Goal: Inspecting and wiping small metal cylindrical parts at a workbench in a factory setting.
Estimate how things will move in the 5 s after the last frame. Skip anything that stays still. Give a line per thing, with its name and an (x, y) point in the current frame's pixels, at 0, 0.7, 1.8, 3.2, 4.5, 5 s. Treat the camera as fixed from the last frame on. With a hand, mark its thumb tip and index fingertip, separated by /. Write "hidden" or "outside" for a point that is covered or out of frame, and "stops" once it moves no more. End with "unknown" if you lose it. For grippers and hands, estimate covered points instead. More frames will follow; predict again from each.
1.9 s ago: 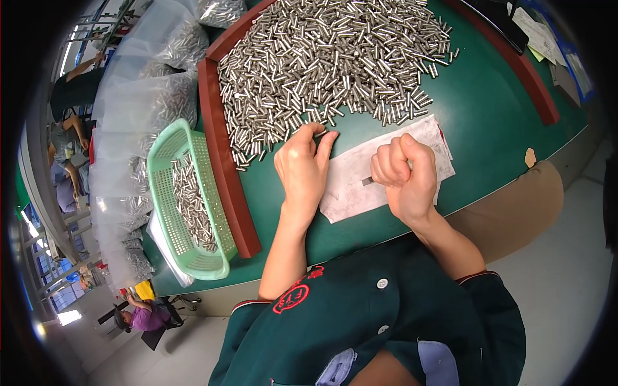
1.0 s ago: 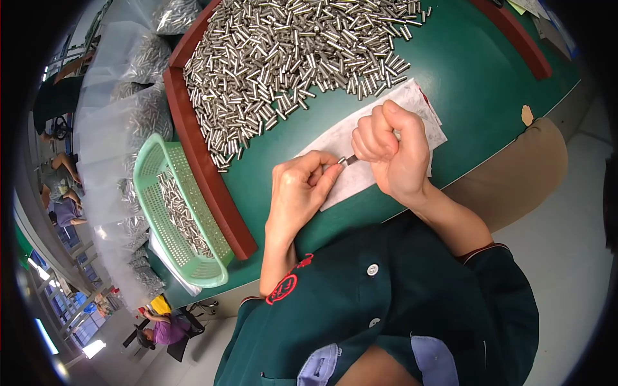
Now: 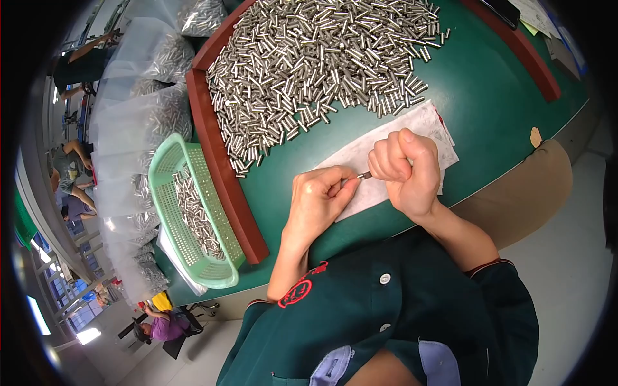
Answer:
small metal cylinder: (359, 177) (343, 171) hidden hidden hidden hidden
small metal cylinder: (325, 119) (325, 119) (314, 126) (331, 151) (360, 179) (360, 181)
handful of small metal cylinders: hidden (315, 180) hidden (306, 162) hidden hidden
left hand: (349, 183)/(347, 179) (335, 174)/(335, 175) (308, 139)/(302, 135) (325, 156)/(330, 147) (349, 185)/(344, 184) (349, 187)/(343, 185)
right hand: (403, 129)/(408, 173) (389, 144)/(396, 179) (394, 142)/(403, 179) (396, 137)/(402, 178) unknown

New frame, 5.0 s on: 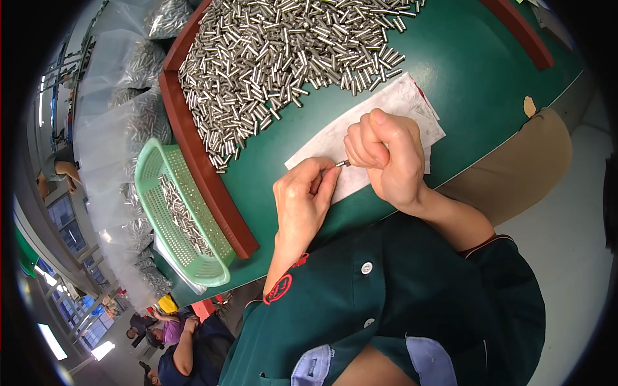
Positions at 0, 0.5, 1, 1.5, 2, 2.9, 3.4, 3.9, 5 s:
small metal cylinder: (341, 164) (341, 164) (315, 140) (281, 111) (274, 118) (254, 124) (242, 129) (258, 131) (260, 122)
handful of small metal cylinders: hidden hidden hidden hidden (280, 137) (266, 135) (258, 133) (276, 136) (280, 134)
left hand: (331, 171)/(325, 170) (331, 173)/(326, 171) (332, 171)/(326, 168) (270, 120)/(282, 112) (268, 117)/(281, 112) (228, 117)/(245, 106) (211, 123)/(252, 104) (236, 125)/(270, 103) (245, 124)/(273, 99)

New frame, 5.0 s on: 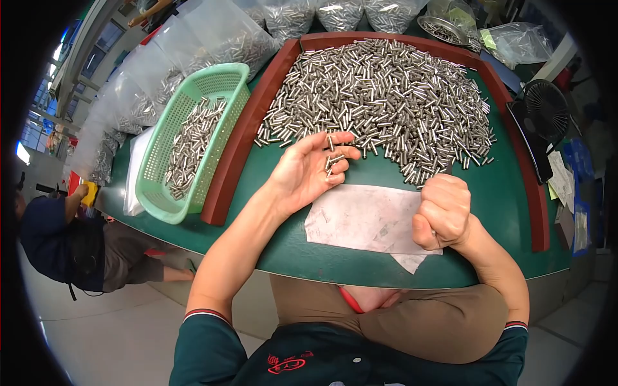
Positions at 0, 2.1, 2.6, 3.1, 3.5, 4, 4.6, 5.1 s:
flat metal scraper blade: hidden hidden hidden hidden (452, 168) (421, 196) (406, 201) hidden
handful of small metal cylinders: (333, 164) hidden hidden hidden hidden hidden hidden (371, 136)

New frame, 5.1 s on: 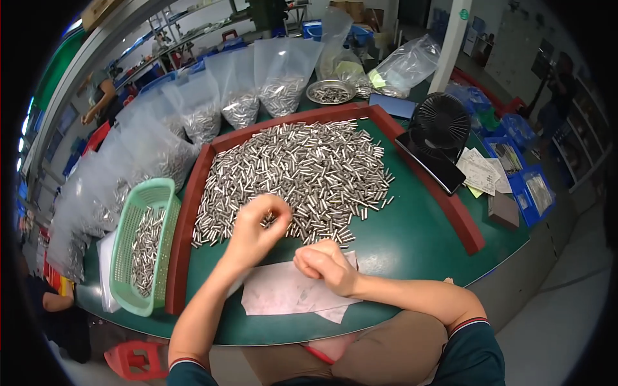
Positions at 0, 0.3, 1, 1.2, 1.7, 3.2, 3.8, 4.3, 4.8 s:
left hand: (284, 218)/(283, 215) (300, 93)/(304, 93) (300, 130)/(300, 122) (308, 189)/(304, 160) (276, 234)/(272, 202) (335, 180)/(339, 174) (338, 176)/(343, 175) (328, 170)/(331, 169) (332, 172)/(342, 170)
right hand: (301, 253)/(319, 275) (301, 240)/(316, 265) (308, 239)/(324, 261) (300, 244)/(317, 265) (301, 247)/(319, 268) (297, 254)/(309, 273) (294, 258)/(304, 273) (294, 256)/(310, 274) (293, 259)/(303, 272)

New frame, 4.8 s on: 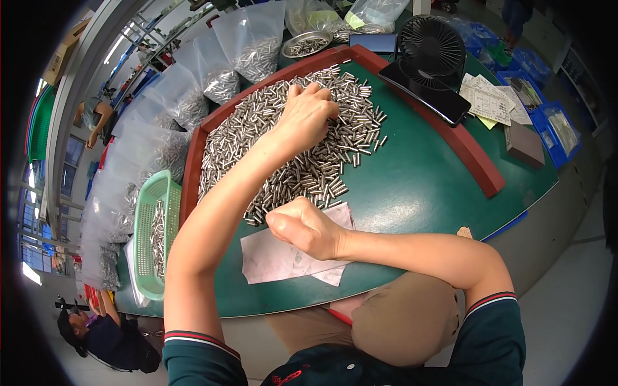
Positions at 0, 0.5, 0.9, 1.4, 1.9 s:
left hand: (318, 123)/(328, 119) (322, 122)/(326, 123) (328, 122)/(328, 122) (320, 114)/(321, 112) (213, 214)/(210, 213)

